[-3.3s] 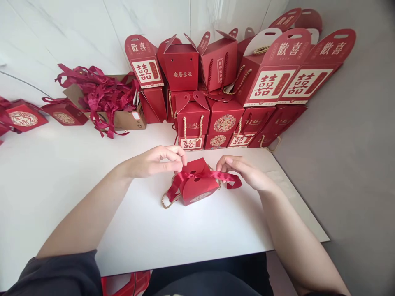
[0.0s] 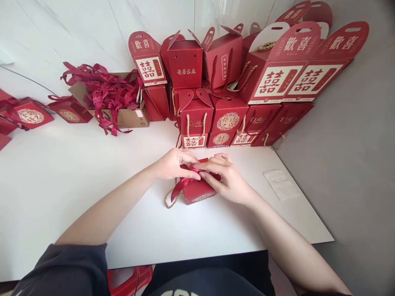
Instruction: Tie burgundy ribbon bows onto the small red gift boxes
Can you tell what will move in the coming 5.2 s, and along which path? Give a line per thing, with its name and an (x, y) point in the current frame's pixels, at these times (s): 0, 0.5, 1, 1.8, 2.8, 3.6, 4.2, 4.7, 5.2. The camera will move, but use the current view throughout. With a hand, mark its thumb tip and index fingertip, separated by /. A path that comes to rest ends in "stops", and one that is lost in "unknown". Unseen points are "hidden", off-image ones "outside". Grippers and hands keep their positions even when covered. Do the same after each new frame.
small red gift box with rope handles: (199, 186) (201, 185) (201, 185) (199, 185) (200, 183) (196, 187) (200, 183) (202, 176) (201, 175)
burgundy satin ribbon: (197, 172) (201, 172) (199, 170) (197, 174) (199, 172) (196, 181) (200, 175) (202, 170) (199, 169)
left hand: (202, 179)/(201, 175) (203, 176)/(200, 171) (200, 174)/(195, 171) (201, 168)/(197, 171) (194, 179)/(197, 170) (182, 185)/(159, 188) (189, 172)/(178, 179) (186, 174)/(179, 180) (175, 177)/(175, 181)
right hand: (203, 174)/(194, 171) (205, 167)/(205, 170) (203, 171)/(204, 170) (209, 173)/(200, 179) (210, 168)/(208, 167) (219, 185)/(226, 192) (219, 176)/(224, 181) (221, 162)/(223, 170) (219, 167)/(226, 176)

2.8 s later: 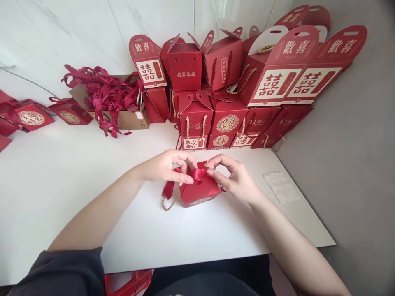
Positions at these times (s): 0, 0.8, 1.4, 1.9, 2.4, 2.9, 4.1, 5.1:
small red gift box with rope handles: (199, 186) (196, 190) (199, 186) (202, 178) (200, 178) (200, 183) stops
burgundy satin ribbon: (199, 174) (196, 184) (200, 178) (201, 173) (199, 172) (200, 175) (203, 171) (200, 171)
left hand: (194, 182)/(196, 173) (181, 188)/(158, 190) (189, 174)/(178, 182) (185, 176)/(179, 182) (174, 180)/(175, 184) (177, 183)/(178, 183) (202, 178)/(207, 168) (202, 170)/(197, 169)
right hand: (210, 171)/(207, 170) (219, 188)/(226, 195) (219, 179)/(224, 184) (220, 165)/(223, 172) (219, 170)/(226, 179) (220, 170)/(223, 176) (210, 173)/(203, 170) (205, 171)/(203, 168)

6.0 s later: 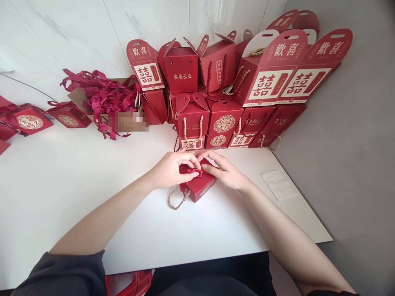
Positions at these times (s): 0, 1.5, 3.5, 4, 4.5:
left hand: (198, 175)/(200, 171) (193, 168)/(188, 171) (196, 175)/(196, 167) (188, 174)/(197, 168) (184, 181)/(189, 182)
right hand: (203, 166)/(198, 166) (200, 175)/(198, 175) unknown

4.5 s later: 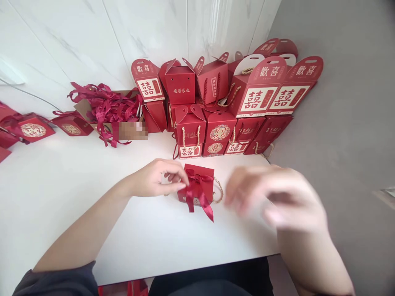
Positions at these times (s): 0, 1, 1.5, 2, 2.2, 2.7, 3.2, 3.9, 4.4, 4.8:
left hand: (184, 186)/(188, 188) (197, 188)/(182, 186) (196, 191)/(184, 186) (195, 193)/(183, 188) (195, 190)/(190, 187) (193, 182)/(188, 180) (191, 187)/(186, 182) (191, 187)/(183, 180) (193, 172)/(178, 182) (194, 171)/(176, 178)
right hand: (255, 236)/(235, 236) (204, 180)/(212, 185) (205, 178)/(209, 184) (206, 178)/(216, 186) (207, 172)/(214, 183) (209, 164)/(212, 175) (210, 170)/(214, 178) (196, 187)/(208, 183) (208, 169)/(216, 180) (214, 169)/(227, 180)

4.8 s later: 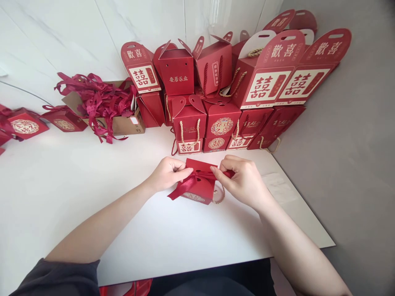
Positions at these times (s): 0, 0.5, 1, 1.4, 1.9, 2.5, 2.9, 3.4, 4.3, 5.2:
left hand: (193, 169)/(174, 177) (196, 171)/(177, 178) (196, 185)/(192, 178) (195, 186)/(193, 178) (194, 187)/(187, 182) (196, 183)/(189, 177) (194, 182)/(194, 178) (187, 174)/(188, 177) (192, 180)/(171, 184) (198, 183)/(181, 195)
right hand: (215, 167)/(229, 180) (217, 201)/(226, 210) (218, 172)/(221, 175) (212, 174)/(215, 185) (213, 173)/(217, 182) (212, 173)/(211, 182) (213, 168)/(210, 179) (209, 173)/(207, 181) (205, 171)/(212, 179) (208, 164)/(222, 172)

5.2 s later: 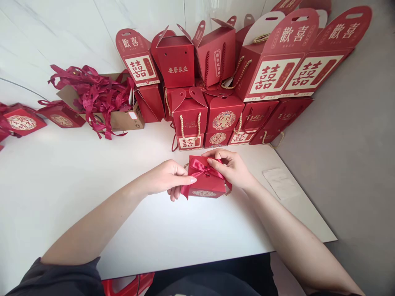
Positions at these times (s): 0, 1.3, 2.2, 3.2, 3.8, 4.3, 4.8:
small red gift box with rope handles: (206, 177) (204, 181) (197, 184) (196, 188) (197, 188) (202, 181) (202, 181)
burgundy satin ribbon: (203, 169) (204, 174) (198, 179) (195, 183) (195, 183) (201, 176) (200, 177)
left hand: (198, 179)/(181, 191) (198, 171)/(182, 181) (198, 178)/(183, 181) (190, 196)/(192, 183) (190, 195)/(177, 183) (191, 198)/(198, 180) (190, 197)/(186, 184)
right hand: (209, 160)/(223, 168) (219, 176)/(223, 180) (218, 198)/(226, 201) (211, 179)/(215, 188) (214, 182)/(214, 189) (213, 168)/(219, 180) (213, 167)/(216, 178)

